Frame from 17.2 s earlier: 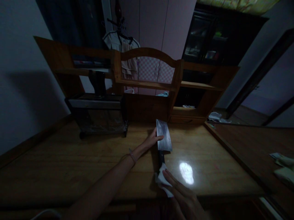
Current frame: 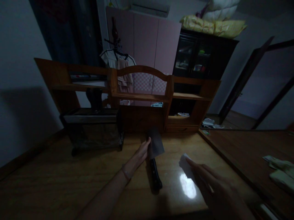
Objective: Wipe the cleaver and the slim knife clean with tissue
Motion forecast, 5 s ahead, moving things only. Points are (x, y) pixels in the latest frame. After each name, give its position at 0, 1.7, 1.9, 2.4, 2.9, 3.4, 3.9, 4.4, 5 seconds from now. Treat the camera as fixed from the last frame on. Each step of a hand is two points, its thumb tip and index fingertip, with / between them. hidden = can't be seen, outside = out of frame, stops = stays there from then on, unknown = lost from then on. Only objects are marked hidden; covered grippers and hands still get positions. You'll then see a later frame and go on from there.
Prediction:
white tissue: (187, 166) (184, 168) (182, 171) (181, 178) (183, 178) (185, 179) (185, 180) (183, 177) (153, 165)
right hand: (197, 178)/(187, 159) (189, 163)/(184, 169) (184, 167)/(182, 171) (181, 172)/(177, 174) (181, 173)/(176, 173) (184, 172)/(180, 172) (187, 173)/(184, 173) (186, 173)/(182, 169) (160, 177)/(154, 161)

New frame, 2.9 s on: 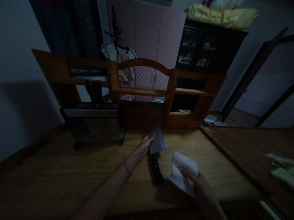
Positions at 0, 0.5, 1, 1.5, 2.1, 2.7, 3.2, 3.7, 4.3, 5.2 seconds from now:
white tissue: (183, 173) (186, 174) (185, 175) (183, 172) (153, 159) (152, 171) (155, 173) (153, 178) (165, 177) (170, 173)
right hand: (181, 168)/(177, 168) (185, 167)/(181, 167) (188, 168)/(185, 168) (186, 168)/(183, 164) (161, 171)/(154, 156) (165, 191)/(154, 169) (163, 191)/(155, 172) (168, 194)/(160, 168) (175, 193)/(167, 170) (181, 179)/(175, 175)

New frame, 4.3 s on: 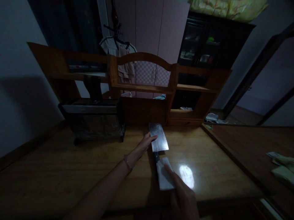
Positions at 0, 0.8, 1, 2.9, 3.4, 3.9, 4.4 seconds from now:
white tissue: (165, 174) (170, 170) (171, 169) (154, 152) (154, 155) (156, 169) (167, 151)
right hand: (175, 191)/(167, 167) (181, 177)/(175, 173) (178, 176)/(175, 170) (161, 163)/(154, 148) (157, 167)/(152, 154) (163, 186)/(154, 171) (169, 168)/(167, 153)

